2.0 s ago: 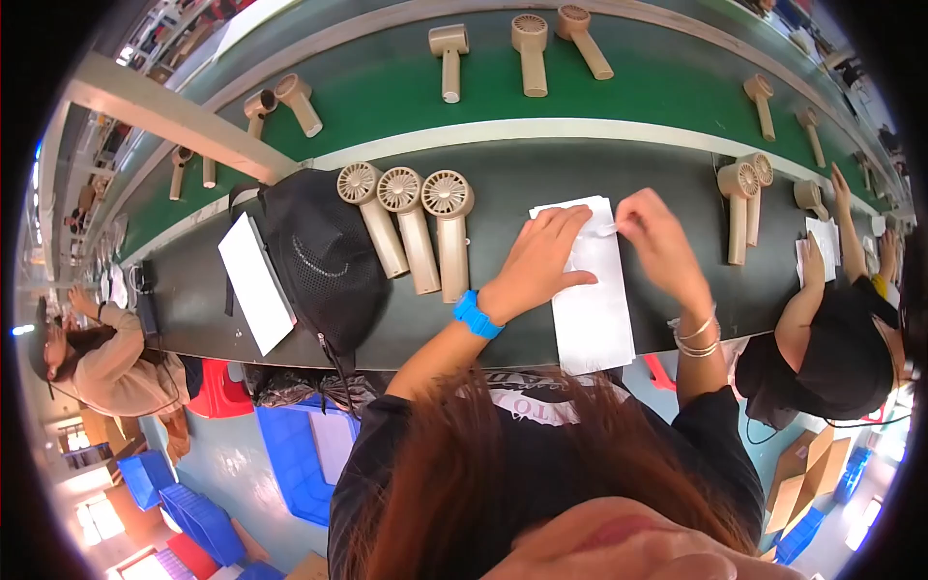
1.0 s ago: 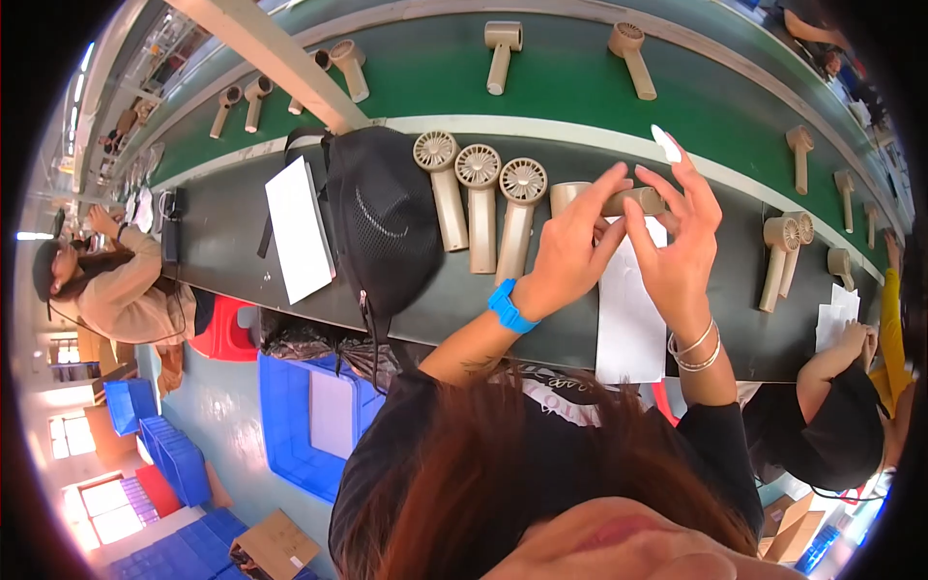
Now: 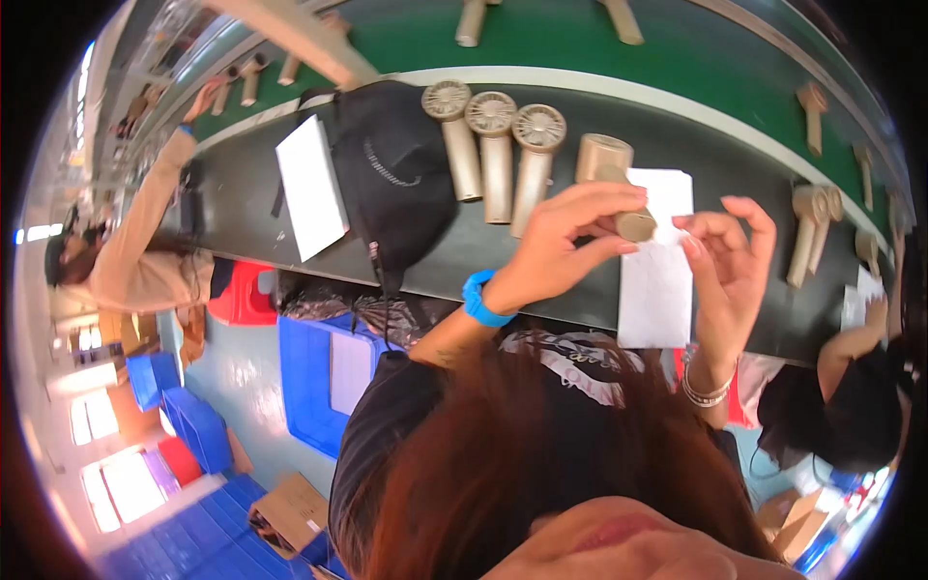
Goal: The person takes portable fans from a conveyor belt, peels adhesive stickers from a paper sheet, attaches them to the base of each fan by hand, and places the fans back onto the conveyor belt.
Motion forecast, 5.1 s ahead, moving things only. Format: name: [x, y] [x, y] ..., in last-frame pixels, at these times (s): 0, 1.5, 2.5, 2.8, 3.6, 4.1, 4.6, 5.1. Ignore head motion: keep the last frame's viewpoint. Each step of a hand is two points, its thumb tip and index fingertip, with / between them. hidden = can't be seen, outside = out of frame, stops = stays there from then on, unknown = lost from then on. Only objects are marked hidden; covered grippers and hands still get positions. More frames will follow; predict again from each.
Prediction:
beige handheld fan: [612, 183] [630, 182] [636, 186] [639, 190] [638, 34] outside stops
beige handheld fan: [624, 20] [624, 20] [624, 20] [624, 20] [624, 20] outside outside [697, 182]
small white sticker: [668, 232] hidden [663, 242] [667, 246] [646, 99] [625, 35] stops
left hand: [624, 247]/[641, 200] [630, 250]/[648, 205] [637, 254]/[652, 213] [642, 255]/[658, 218] [659, 92]/[654, 82] [473, 17]/[470, 18] outside [704, 189]/[681, 140]

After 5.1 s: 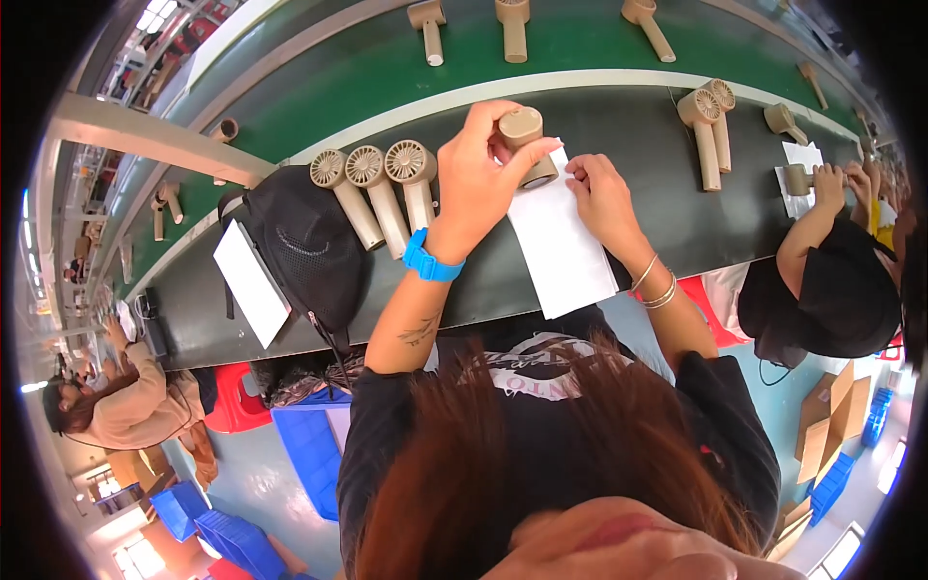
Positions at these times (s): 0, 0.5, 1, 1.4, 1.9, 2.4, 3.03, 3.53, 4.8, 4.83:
beige handheld fan: [526, 145] [505, 140] [498, 150] [500, 149] [512, 154] [517, 152] [519, 153] [521, 148] [478, 97] [471, 90]
small white sticker: hidden hidden [571, 164] [560, 164] [545, 187] [553, 188] [556, 190] [560, 189] [535, 166] [530, 152]
left hand: [554, 147]/[515, 115] [523, 139]/[492, 113] [527, 172]/[499, 139] [527, 192]/[507, 143] [546, 217]/[536, 155] [550, 212]/[545, 160] [552, 214]/[549, 165] [554, 211]/[554, 164] [544, 168]/[535, 137] [532, 153]/[525, 128]
right hand: [572, 180]/[572, 169] [551, 181]/[549, 175] [586, 169]/[588, 161] [575, 155]/[584, 132] [564, 186]/[591, 143] [573, 187]/[601, 146] [576, 186]/[606, 151] [580, 187]/[607, 149] [522, 100]/[489, 101] [513, 90]/[481, 92]

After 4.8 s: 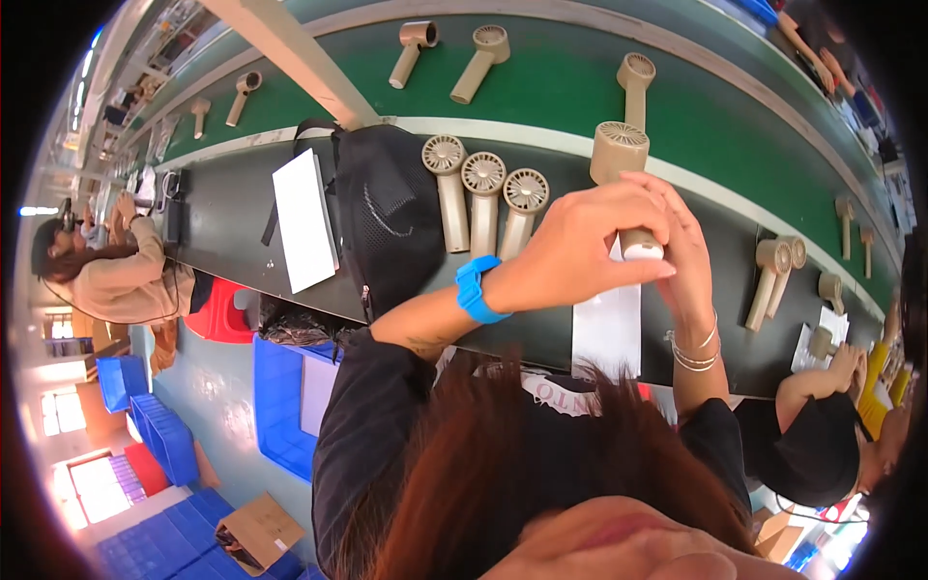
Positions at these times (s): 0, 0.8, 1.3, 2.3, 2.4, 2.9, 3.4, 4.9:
beige handheld fan: [624, 171] [492, 42] stops
beige handheld fan: [481, 61] [443, 53] [593, 191] [607, 243] [608, 245] [611, 252] [614, 253] [625, 251]
small white sticker: [642, 252] [469, 71] stops
left hand: [649, 260]/[656, 238] [461, 29]/[455, 17] [611, 203]/[605, 155] [616, 295]/[630, 250] [616, 304]/[634, 260] [618, 312]/[638, 273] [617, 316]/[641, 278] [620, 316]/[638, 287]
right hand: [657, 192]/[626, 174] [649, 202]/[656, 169] [611, 266]/[618, 251] [659, 303]/[688, 278] [654, 302]/[686, 276] [652, 305]/[682, 282] [652, 306]/[679, 282] [661, 304]/[693, 274]

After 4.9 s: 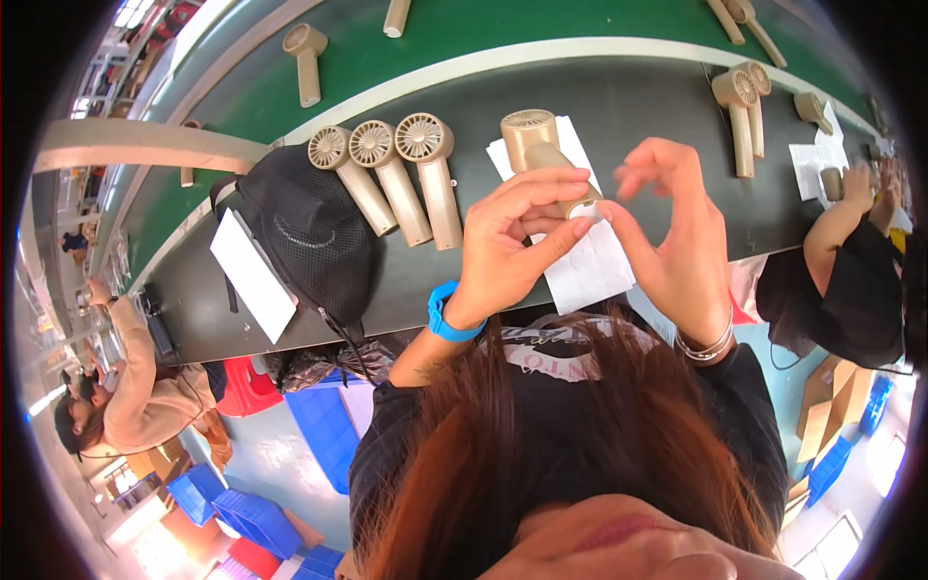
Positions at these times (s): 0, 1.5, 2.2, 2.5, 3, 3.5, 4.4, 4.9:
beige handheld fan: [544, 155] [316, 23] stops
beige handheld fan: [725, 20] [725, 20] [725, 20] [725, 20] outside [490, 191] [498, 196] [584, 162]
small white sticker: [584, 210] [322, 55] stops
small white sticker: hidden hidden hidden [585, 67] outside [604, 25] [597, 75] [619, 175]
left hand: [578, 229]/[583, 188] [542, 203]/[530, 143] [544, 210]/[526, 145] [538, 211]/[521, 150] [536, 266]/[705, 249] unknown
right hand: [619, 198]/[640, 146] [552, 173]/[548, 162] [538, 178]/[544, 172] [604, 78]/[610, 66] outside [579, 120]/[618, 43] [555, 176]/[613, 96] [631, 179]/[641, 164]

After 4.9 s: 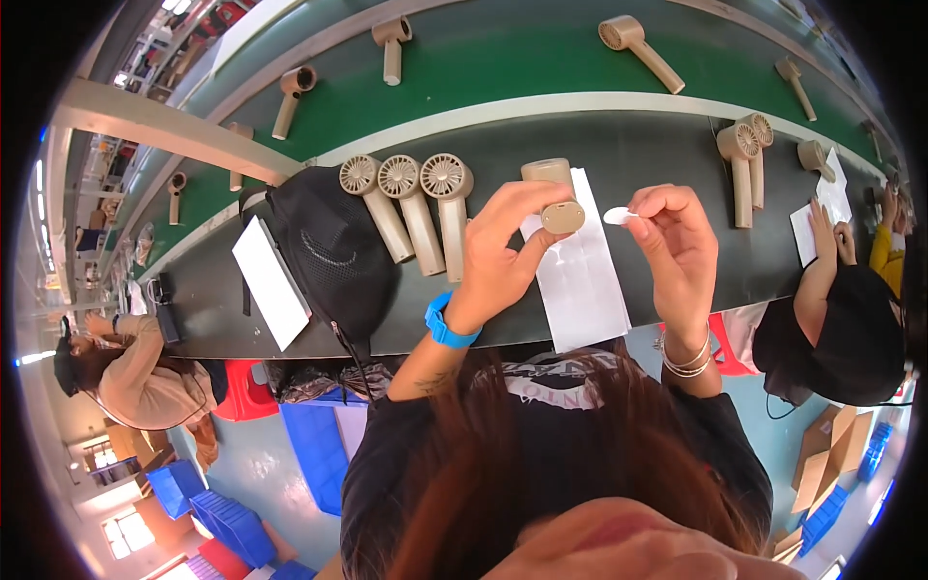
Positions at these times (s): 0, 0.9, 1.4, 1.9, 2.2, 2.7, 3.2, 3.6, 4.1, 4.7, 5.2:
beige handheld fan: [552, 194] [557, 211] [563, 207] [566, 205] [569, 204] [572, 205] [576, 205] [566, 206] [529, 204] [584, 24] [453, 55]
small white sticker: [618, 216] [576, 250] [584, 245] [590, 243] [594, 241] [600, 248] [606, 250] [592, 253] [516, 226] [556, 51] [405, 88]
left hand: [564, 229]/[563, 193] [580, 276]/[586, 223] [582, 273]/[590, 226] [582, 271]/[592, 228] [582, 271]/[591, 228] [579, 266]/[591, 231] [587, 266]/[595, 232] [576, 261]/[584, 233] [545, 231]/[546, 204] [545, 216]/[545, 201] [548, 232]/[538, 192]
right hand: [629, 220]/[638, 206] [613, 256]/[646, 218] [615, 256]/[651, 220] unknown

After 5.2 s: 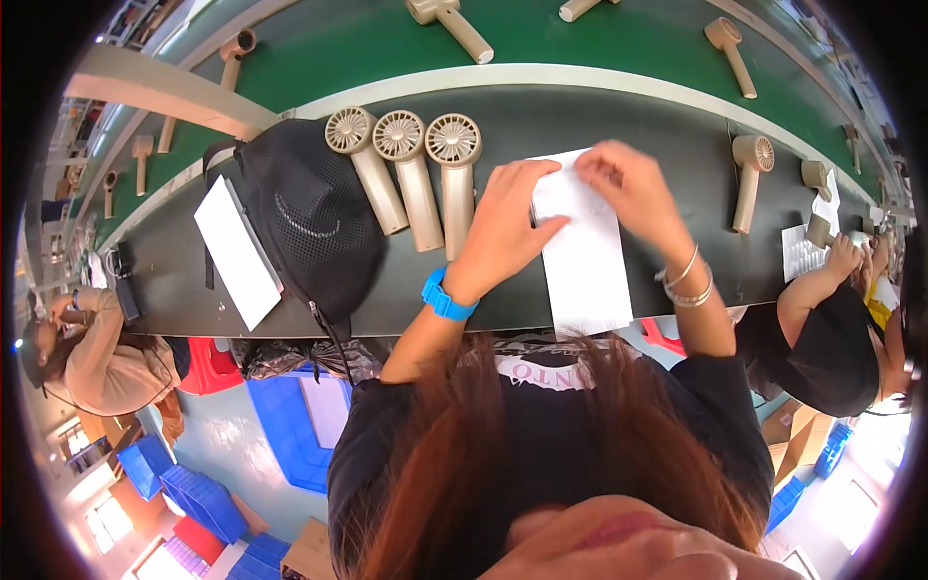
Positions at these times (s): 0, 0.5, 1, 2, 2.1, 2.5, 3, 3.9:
beige handheld fan: [455, 178] [455, 178] [455, 178] [461, 155] [452, 164] [465, 199] [503, 205] [512, 207]
small white sticker: hidden hidden hidden [612, 220] [608, 226] [595, 245] [555, 255] [555, 256]
left hand: [558, 214]/[555, 171] [603, 265]/[607, 199] [589, 266]/[596, 178] [476, 214]/[484, 178] [466, 193]/[472, 169] [479, 207]/[461, 174] [519, 243]/[524, 214] [538, 267]/[550, 221]
right hand: [591, 169]/[584, 160] [611, 215]/[613, 209] [600, 218]/[605, 210] [624, 224]/[628, 219] [619, 228]/[623, 224] [596, 248]/[608, 234] [578, 259]/[598, 208] [580, 250]/[600, 217]

